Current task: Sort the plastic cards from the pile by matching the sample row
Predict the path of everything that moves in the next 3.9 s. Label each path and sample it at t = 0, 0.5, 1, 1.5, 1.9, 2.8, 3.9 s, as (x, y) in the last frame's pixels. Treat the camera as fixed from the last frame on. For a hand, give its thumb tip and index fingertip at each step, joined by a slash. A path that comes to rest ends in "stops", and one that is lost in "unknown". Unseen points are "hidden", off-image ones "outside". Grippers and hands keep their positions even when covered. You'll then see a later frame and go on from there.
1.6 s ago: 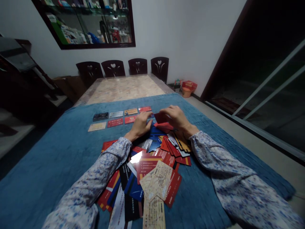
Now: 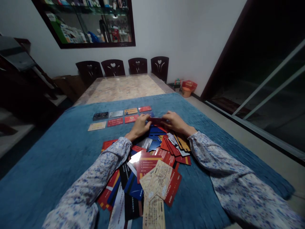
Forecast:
left hand: (149, 122)/(151, 122) (149, 122)/(150, 122) (149, 122)/(151, 121) (149, 122)/(151, 121) (149, 122)/(153, 116) (149, 122)/(151, 114) (150, 125)/(152, 118)
right hand: (161, 122)/(162, 124) (159, 123)/(161, 124) (165, 123)/(162, 121) (164, 124)/(160, 120) (165, 122)/(158, 117) (163, 124)/(157, 114) (163, 124)/(160, 117)

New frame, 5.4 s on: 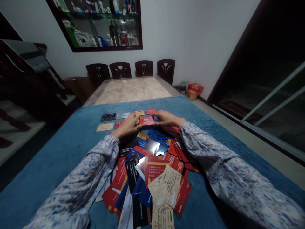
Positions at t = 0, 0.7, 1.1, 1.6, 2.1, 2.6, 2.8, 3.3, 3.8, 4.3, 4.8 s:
red card with gold emblem: (146, 121) (138, 119) stops
left hand: (140, 126)/(140, 122) (134, 125)/(133, 121) (134, 125)/(133, 122) (134, 126)/(133, 123) (134, 126)/(133, 123) (135, 125)/(134, 121) (137, 124)/(136, 120) (149, 129)/(152, 124) (154, 134)/(162, 135) (161, 137)/(164, 137) (152, 136)/(155, 137)
right hand: (153, 125)/(151, 119) (146, 124)/(144, 118) (146, 123)/(145, 118) (146, 124)/(146, 120) (146, 124)/(145, 120) (149, 120)/(144, 115) (153, 117)/(149, 115) (163, 119)/(159, 121) (167, 128)/(165, 128) (166, 134)/(162, 132) (164, 140)/(159, 134)

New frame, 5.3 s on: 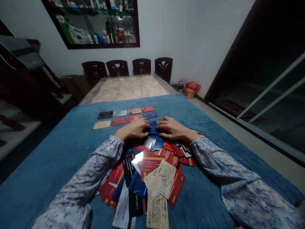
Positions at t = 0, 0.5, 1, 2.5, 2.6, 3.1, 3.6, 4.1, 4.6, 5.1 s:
blue card with white text: (153, 130) (154, 129) (154, 126) (154, 124) (154, 123) (155, 120) (155, 120) (155, 120) (155, 123) (155, 124)
left hand: (147, 133)/(151, 132) (145, 130)/(149, 131) (143, 128)/(146, 130) (145, 126)/(152, 122) (145, 125)/(151, 123) (145, 124)/(151, 115) (146, 126)/(150, 116) (147, 126)/(150, 117) (148, 129)/(150, 120) (148, 129)/(150, 121)
right hand: (159, 135)/(154, 132) (160, 131)/(155, 130) (163, 128)/(157, 128) (162, 125)/(157, 118) (162, 126)/(157, 118) (162, 124)/(159, 117) (161, 124)/(160, 116) (162, 126)/(159, 116) (161, 129)/(159, 120) (161, 128)/(159, 120)

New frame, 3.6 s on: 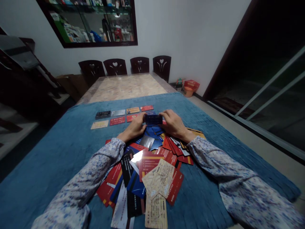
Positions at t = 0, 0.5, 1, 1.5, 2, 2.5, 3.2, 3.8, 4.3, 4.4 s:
blue card with white text: (153, 119) (154, 119) (153, 122) (153, 123) (150, 117) (149, 115) stops
left hand: (145, 125)/(148, 115) (146, 126)/(148, 116) (146, 128)/(149, 119) (146, 128)/(148, 120) (144, 123)/(146, 117) (144, 120)/(144, 116) stops
right hand: (159, 123)/(158, 115) (160, 124)/(158, 115) (159, 127)/(158, 119) (160, 127)/(158, 119) (157, 121)/(154, 113) (156, 118)/(153, 112) stops

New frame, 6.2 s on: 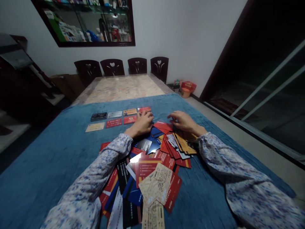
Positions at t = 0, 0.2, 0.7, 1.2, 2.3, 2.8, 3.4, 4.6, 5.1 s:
red card with gold emblem: (163, 127) (163, 127) (163, 127) (164, 127) (164, 127) (163, 126) (164, 125) (165, 120) (167, 119)
left hand: (152, 125)/(155, 122) (155, 126)/(157, 125) (159, 128)/(161, 128) (159, 128)/(158, 131) (159, 129)/(158, 131) (160, 128)/(159, 130) (157, 125)/(159, 127) (157, 124)/(161, 124) (157, 122)/(161, 118)
right hand: (171, 121)/(167, 119) (171, 123)/(169, 122) (166, 130)/(167, 129) (167, 130)/(166, 130) (167, 131)/(165, 130) (167, 129)/(165, 130) (168, 129)/(165, 128) (172, 121)/(169, 121) (170, 119)/(168, 119)

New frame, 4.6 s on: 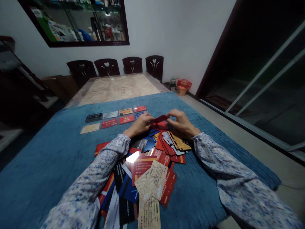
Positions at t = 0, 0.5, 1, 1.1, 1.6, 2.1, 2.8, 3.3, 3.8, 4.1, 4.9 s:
red card with gold emblem: (160, 118) (161, 117) (159, 119) (159, 119) (157, 121) (156, 120) (154, 117) (141, 117) (131, 118) (128, 117) (127, 119)
left hand: (153, 122)/(156, 122) (152, 121)/(156, 116) (155, 120)/(157, 119) (155, 120)/(157, 120) (149, 121)/(153, 118) (149, 124)/(153, 117) (146, 122)/(150, 114) (135, 123)/(138, 114) (125, 124)/(128, 116) (122, 124)/(125, 117) (123, 125)/(123, 120)
right hand: (167, 119)/(164, 120) (165, 117)/(163, 117) (159, 120)/(158, 118) (159, 120)/(158, 119) (163, 121)/(159, 118) (164, 123)/(158, 116) (159, 122)/(157, 113) (148, 122)/(145, 112) (138, 122)/(135, 114) (135, 122)/(132, 114) (134, 123)/(133, 118)

